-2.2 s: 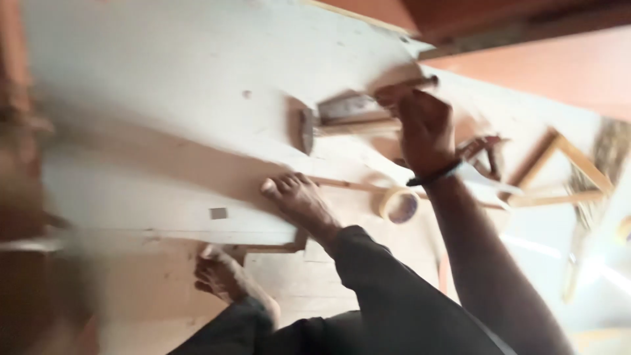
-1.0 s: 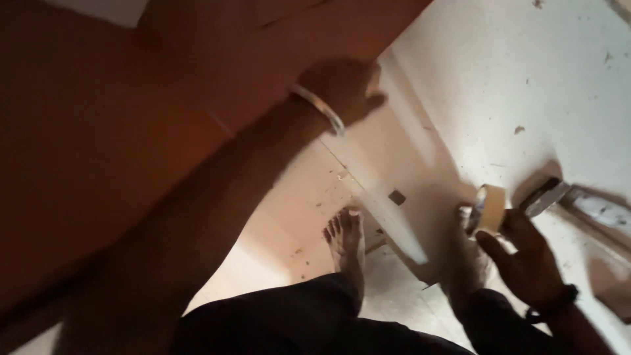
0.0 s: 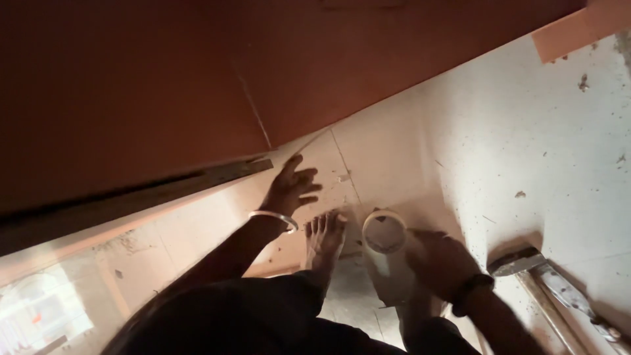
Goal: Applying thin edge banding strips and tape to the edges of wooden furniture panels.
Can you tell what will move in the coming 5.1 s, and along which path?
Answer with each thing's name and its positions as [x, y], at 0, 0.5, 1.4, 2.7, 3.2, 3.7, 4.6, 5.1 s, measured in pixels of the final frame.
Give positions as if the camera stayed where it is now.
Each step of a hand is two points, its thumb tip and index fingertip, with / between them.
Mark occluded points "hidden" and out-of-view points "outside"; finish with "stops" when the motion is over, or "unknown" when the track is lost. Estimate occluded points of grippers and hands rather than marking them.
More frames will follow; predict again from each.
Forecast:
roll of masking tape: [385, 232] [384, 231] [384, 231] [384, 231] [384, 231] [385, 229] [361, 203] [350, 203]
left hand: [312, 179]/[303, 160] [291, 151]/[299, 142] [310, 171]/[282, 144] [274, 151]/[284, 146] [273, 145]/[281, 143] [276, 142]/[285, 141] [311, 161]/[313, 145] [344, 183]/[346, 171]
right hand: [409, 255]/[409, 236] [418, 221]/[420, 201] [411, 232]/[410, 219] [515, 74]/[568, 19] [535, 65]/[538, 57] [392, 266]/[392, 245] [373, 211]/[371, 216] [367, 191]/[360, 203]

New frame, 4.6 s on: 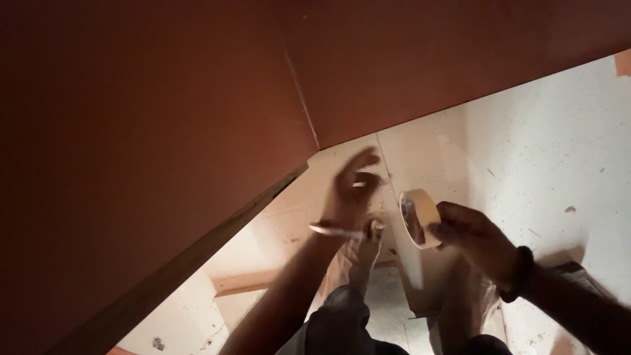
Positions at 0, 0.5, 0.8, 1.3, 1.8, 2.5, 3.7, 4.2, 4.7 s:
roll of masking tape: [420, 218] [419, 221] [447, 217] [470, 243] [466, 243] [478, 178] [626, 139] [606, 92] [588, 75]
left hand: [364, 168]/[360, 147] [409, 197]/[407, 182] [406, 208]/[408, 175] [434, 229]/[448, 212] [440, 228]/[443, 222] [458, 169]/[457, 164] outside/[620, 103] outside outside
right hand: [432, 228]/[424, 231] [438, 209]/[419, 218] [449, 219]/[440, 214] [473, 225]/[467, 218] [465, 220]/[473, 227] [457, 208]/[462, 193] [591, 159]/[561, 162] [625, 56]/[584, 95] [612, 48]/[574, 61]

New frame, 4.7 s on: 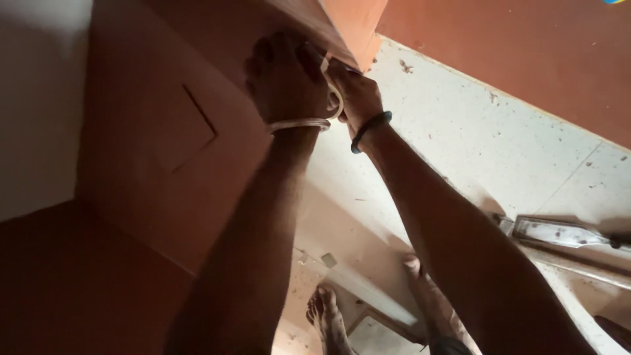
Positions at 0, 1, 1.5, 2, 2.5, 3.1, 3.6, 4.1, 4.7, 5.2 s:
roll of masking tape: [332, 99] [325, 99] [322, 98] [321, 97] [321, 102] [325, 105] [323, 110] [319, 154] [363, 116] [337, 88]
left hand: [306, 51]/[289, 46] [316, 66]/[304, 44] [312, 76]/[306, 47] [314, 74]/[309, 45] [308, 86]/[301, 50] [326, 68]/[302, 47] [308, 66]/[297, 51] [311, 62]/[302, 56] [277, 233]/[285, 224] [253, 226]/[259, 216]
right hand: [332, 68]/[327, 88] [327, 66]/[327, 96] [323, 65]/[329, 96] [322, 61]/[318, 88] [321, 70]/[316, 100] [324, 64]/[321, 95] [319, 63]/[329, 97] [324, 148]/[330, 155] [355, 102]/[354, 110] [337, 51]/[336, 62]

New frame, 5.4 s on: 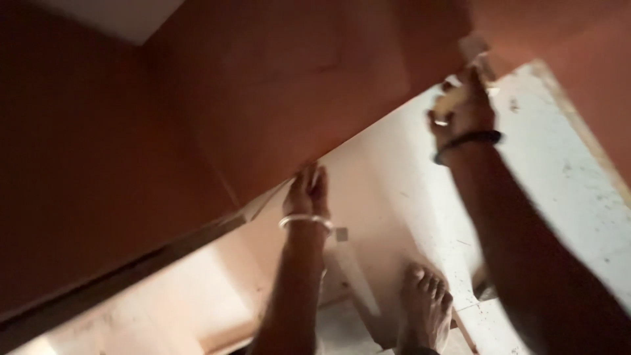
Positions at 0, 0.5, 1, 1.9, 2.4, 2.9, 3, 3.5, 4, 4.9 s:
roll of masking tape: [452, 101] [434, 170] [359, 180] [308, 198] [321, 201] [300, 180] [280, 159] [270, 129] [267, 106] [262, 105]
thin brown edge banding strip: [363, 130] [295, 159] [275, 181] [221, 224] [221, 224] [221, 224] [221, 224] [221, 224] [221, 224] [281, 177]
piece of masking tape: hidden hidden hidden hidden hidden hidden hidden [260, 200] [269, 176] [251, 187]
left hand: [297, 169]/[304, 164] [303, 165]/[306, 164] [272, 187]/[270, 186] [271, 196]/[270, 192] [316, 215]/[316, 211] [320, 192]/[326, 194] [310, 190]/[319, 192] [304, 175]/[312, 177] [301, 152]/[313, 143] [289, 165]/[287, 163]
right hand: [475, 67]/[460, 76] [431, 184]/[440, 181] [367, 205]/[363, 189] [320, 213]/[314, 201] [321, 220]/[320, 206] [315, 223]/[318, 211] [302, 207]/[313, 200] [279, 163]/[295, 153] [278, 143]/[288, 127] [276, 144]/[283, 123]

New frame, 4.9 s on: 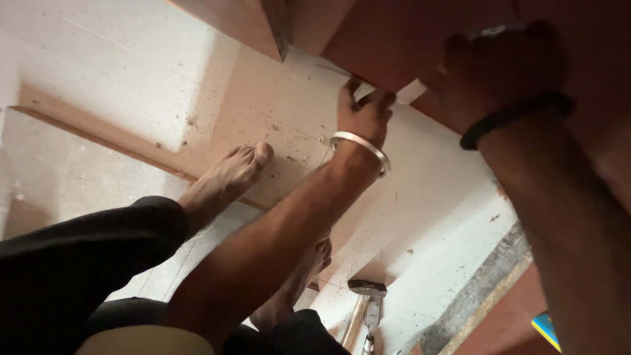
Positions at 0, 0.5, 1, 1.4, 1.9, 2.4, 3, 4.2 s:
roll of masking tape: [493, 35] [482, 32] [476, 40] [472, 80] [468, 127] [440, 144] [399, 151] [373, 148]
thin brown edge banding strip: [429, 117] [434, 119] [425, 118] [441, 121] [441, 121] [449, 130] [447, 128] [462, 140]
left hand: [394, 92]/[377, 80] [398, 102]/[384, 85] [415, 81]/[408, 79] [418, 74]/[403, 82] [337, 80]/[333, 71] [324, 61]/[330, 63] [326, 65]/[328, 59] [352, 139]/[351, 138]
right hand: [435, 73]/[468, 70] [440, 66]/[461, 75] [413, 80]/[449, 65] [431, 71]/[452, 73] [477, 110]/[483, 138] [448, 136]/[452, 154] [401, 155]/[402, 162] [358, 163]/[359, 172]

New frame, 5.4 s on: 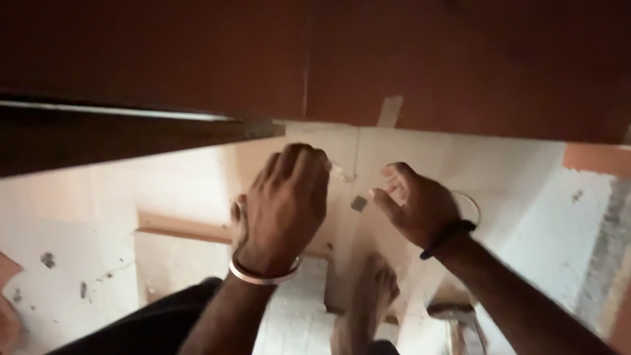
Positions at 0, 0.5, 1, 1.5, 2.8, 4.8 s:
piece of masking tape: [338, 170] [325, 144] [308, 140] [304, 126] [296, 112] [304, 104]
left hand: [321, 163]/[317, 158] [323, 147]/[324, 137] [314, 138]/[314, 129] [313, 120]/[315, 110] [308, 214]/[315, 174] unknown
right hand: [371, 196]/[387, 181] [323, 147]/[320, 146] [306, 141]/[307, 146] [303, 125]/[303, 119] [299, 123]/[298, 122] [296, 125]/[310, 124]

